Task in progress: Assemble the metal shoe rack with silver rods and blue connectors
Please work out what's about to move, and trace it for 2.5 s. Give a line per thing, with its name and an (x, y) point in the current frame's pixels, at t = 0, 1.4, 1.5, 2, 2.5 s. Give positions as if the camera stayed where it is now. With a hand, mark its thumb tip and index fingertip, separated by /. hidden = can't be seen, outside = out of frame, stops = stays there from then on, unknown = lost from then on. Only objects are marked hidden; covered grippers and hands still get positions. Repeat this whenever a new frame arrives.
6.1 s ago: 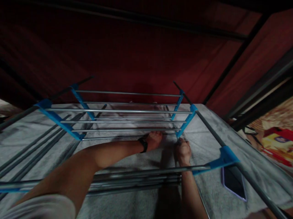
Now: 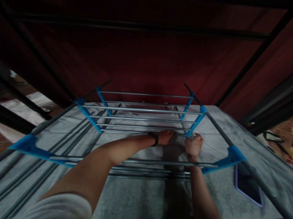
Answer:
right hand: (189, 138)/(195, 133) (162, 140)/(158, 136) (161, 140)/(157, 136) (160, 143)/(158, 135) (159, 143)/(158, 133)

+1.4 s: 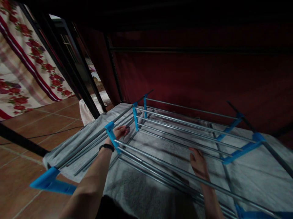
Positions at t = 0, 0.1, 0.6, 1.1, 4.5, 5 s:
shoe rack frame with blue connectors: (176, 143) (176, 143) (172, 137) (172, 138) (176, 142) (177, 144)
right hand: (192, 155)/(188, 149) (191, 155)/(186, 148) (188, 157)/(186, 148) (187, 157)/(187, 146) (217, 163)/(231, 155) (200, 162)/(207, 153)

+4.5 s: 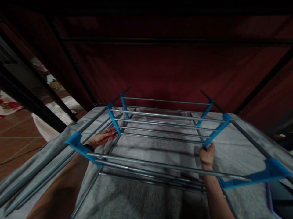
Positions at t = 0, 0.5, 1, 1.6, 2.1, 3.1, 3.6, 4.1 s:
shoe rack frame with blue connectors: (163, 137) (164, 139) (164, 138) (159, 142) (159, 143) (161, 144) (164, 144) (164, 143)
right hand: (200, 147)/(210, 137) (187, 150)/(191, 141) (177, 158)/(172, 149) (157, 170)/(156, 163) (157, 170)/(151, 165) (239, 194)/(239, 188) (228, 182)/(225, 177) (225, 175)/(226, 172)

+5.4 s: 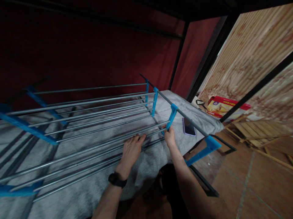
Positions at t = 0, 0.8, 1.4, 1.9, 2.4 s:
shoe rack frame with blue connectors: (119, 131) (119, 129) (119, 130) (111, 131) (111, 131)
silver metal rod: (117, 150) (117, 149) (117, 150) (111, 151) (113, 150)

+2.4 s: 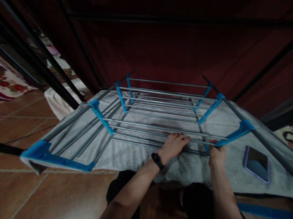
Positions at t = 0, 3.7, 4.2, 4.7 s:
left hand: (183, 143)/(190, 140) (114, 126)/(108, 125) stops

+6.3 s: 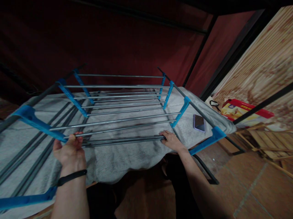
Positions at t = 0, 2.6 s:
right hand: (165, 138)/(160, 135) (171, 125)/(176, 119)

